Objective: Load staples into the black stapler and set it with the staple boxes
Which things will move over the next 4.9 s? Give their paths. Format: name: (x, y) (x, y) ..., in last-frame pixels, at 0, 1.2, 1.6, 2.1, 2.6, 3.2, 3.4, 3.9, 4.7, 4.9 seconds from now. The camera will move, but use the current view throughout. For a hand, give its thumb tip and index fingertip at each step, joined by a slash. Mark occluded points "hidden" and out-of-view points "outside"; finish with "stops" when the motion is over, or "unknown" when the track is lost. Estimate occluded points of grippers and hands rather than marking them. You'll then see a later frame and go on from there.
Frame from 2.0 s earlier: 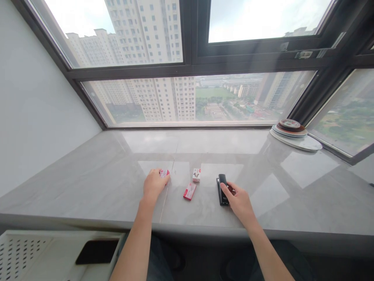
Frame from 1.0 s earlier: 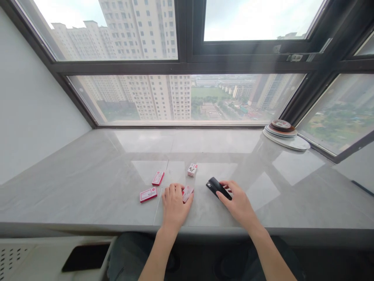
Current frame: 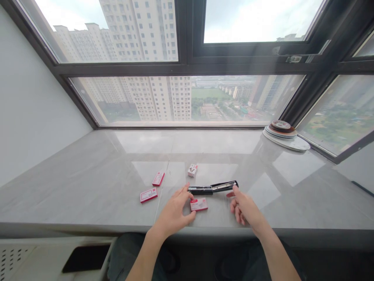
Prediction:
black stapler: (213, 188) (210, 188) (210, 188) (210, 188) (199, 187) (201, 186) (201, 186) (204, 187) (185, 187) (166, 186)
pink staple box: (199, 205) (192, 202) (197, 203) (202, 204) (203, 203) (157, 206) (153, 202) (165, 191) hidden hidden
small white patterned box: (192, 170) (192, 170) (192, 170) (192, 170) (192, 170) (192, 170) (192, 170) (192, 170) (178, 179) (159, 180)
left hand: (193, 212)/(195, 202) (192, 211)/(195, 195) (190, 210)/(191, 201) (195, 199)/(196, 202) (200, 200)/(198, 195) (163, 206)/(161, 200) (156, 203)/(150, 200) (168, 189)/(164, 174) (178, 191)/(181, 180) (160, 190)/(163, 180)
right hand: (229, 190)/(226, 197) (191, 192)/(190, 194) (204, 204)/(204, 206) (219, 198)/(223, 201) (200, 187)/(202, 182) (203, 188)/(204, 185) (203, 188)/(204, 185) (206, 188)/(204, 185) (187, 189)/(186, 185) (167, 191)/(167, 185)

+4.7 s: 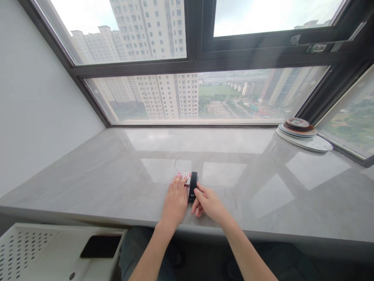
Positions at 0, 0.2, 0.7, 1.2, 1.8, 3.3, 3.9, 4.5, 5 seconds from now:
black stapler: (193, 186) (174, 184) (164, 182) stops
small white patterned box: (186, 178) (168, 178) (159, 174) stops
left hand: (186, 189)/(188, 179) (168, 188)/(171, 178) (157, 184)/(161, 175) (149, 185)/(155, 175) (207, 200)/(205, 183) (208, 201)/(205, 184) unknown
right hand: (195, 188)/(194, 183) (175, 189)/(175, 183) (163, 188)/(165, 180) (179, 186)/(181, 176) (218, 199)/(219, 183) unknown

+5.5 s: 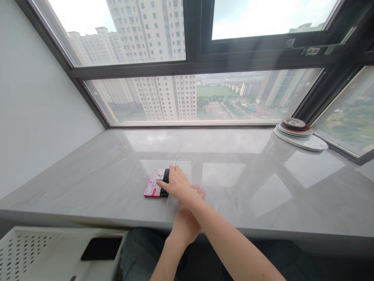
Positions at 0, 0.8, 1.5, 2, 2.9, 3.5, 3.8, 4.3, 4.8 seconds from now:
black stapler: (165, 182) (209, 182) (222, 186) stops
pink staple box: (157, 190) (157, 190) (157, 190) (181, 199) (224, 202) (219, 202) stops
left hand: (204, 209)/(206, 191) (207, 204)/(209, 191) (200, 200)/(201, 192) (180, 204)/(183, 195) (212, 210)/(215, 199) (209, 209)/(211, 198) (209, 208)/(205, 193) (209, 207)/(208, 193) (208, 207)/(208, 197)
right hand: (161, 182)/(170, 169) (207, 179)/(206, 176) (249, 185)/(249, 179) (232, 198)/(228, 200) (232, 199)/(236, 205) (227, 196)/(225, 192) (223, 192)/(220, 186) (216, 189)/(213, 185) (220, 191)/(218, 195)

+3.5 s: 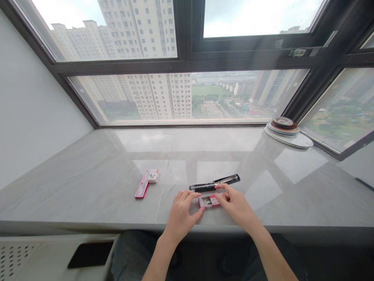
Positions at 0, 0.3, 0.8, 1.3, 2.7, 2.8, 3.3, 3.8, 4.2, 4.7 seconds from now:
black stapler: (214, 183) (214, 183) (214, 183) (214, 183) (214, 183) (214, 183) (214, 185) (214, 185) (214, 185) (207, 187)
left hand: (200, 208)/(203, 197) (200, 207)/(196, 192) (200, 206)/(199, 192) (200, 206)/(200, 196) (199, 197)/(197, 200) (195, 195)/(192, 189) stops
right hand: (218, 194)/(217, 190) (214, 190)/(211, 185) (207, 188)/(205, 184) (211, 189)/(210, 194) (213, 204)/(212, 195) (211, 202)/(209, 198) (199, 190)/(196, 190) (204, 189)/(203, 189) (214, 190)/(213, 192) (210, 184)/(211, 180)

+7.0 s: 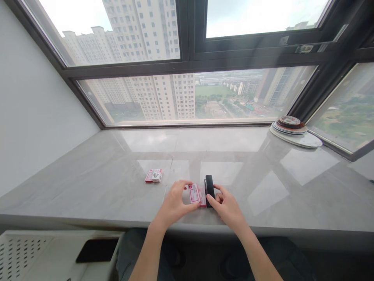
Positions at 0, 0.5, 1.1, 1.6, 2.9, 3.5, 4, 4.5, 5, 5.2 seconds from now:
black stapler: (209, 190) (211, 190) (211, 190) (211, 190) (211, 190) (212, 190) (210, 190) (216, 188) (273, 179) (274, 179)
pink staple box: (149, 176) (149, 176) (149, 176) (149, 176) (203, 195) (203, 194) (202, 194) (211, 194) (270, 184) (267, 183)
pink staple box: (194, 193) (186, 191) (198, 194) (203, 197) hidden hidden hidden hidden hidden hidden
small white patterned box: (157, 175) (157, 175) (157, 175) (157, 175) (157, 175) (159, 173) (199, 179) (207, 179) (260, 170) (259, 170)
left hand: (196, 203)/(194, 186) (195, 202)/(192, 184) (203, 208)/(201, 189) (208, 210)/(208, 188) (210, 209)/(209, 187) (168, 174)/(163, 168) (197, 177)/(200, 176) (209, 179)/(207, 174) (265, 170)/(258, 168) (256, 171)/(245, 163)
right hand: (210, 195)/(212, 187) (211, 195)/(213, 187) (211, 194)/(213, 187) (211, 194)/(212, 188) (211, 195)/(212, 189) (211, 205)/(217, 187) (207, 207)/(205, 190) (215, 205)/(211, 190) (267, 194)/(267, 187) (276, 194)/(282, 175)

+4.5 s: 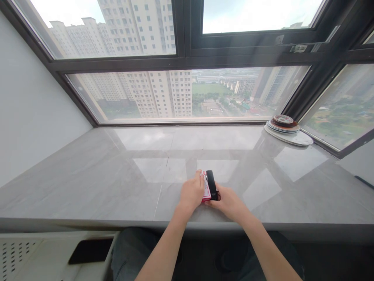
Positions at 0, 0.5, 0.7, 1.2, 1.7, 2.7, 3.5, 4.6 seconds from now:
black stapler: (212, 185) (266, 176) (267, 176) (267, 176) (267, 176) (267, 176) (267, 176) (209, 179)
pink staple box: (206, 191) (263, 180) (260, 180) (260, 180) (260, 180) (260, 180) (260, 180) (202, 183)
small white patterned box: (203, 176) (254, 167) (253, 167) (253, 167) (253, 167) (253, 167) (253, 167) (201, 171)
left hand: (204, 177)/(202, 172) (258, 167)/(252, 165) (250, 168)/(240, 160) (191, 194)/(193, 180) unknown
right hand: (210, 203)/(206, 188) (261, 190)/(260, 184) (269, 190)/(274, 172) (207, 192)/(206, 178) unknown

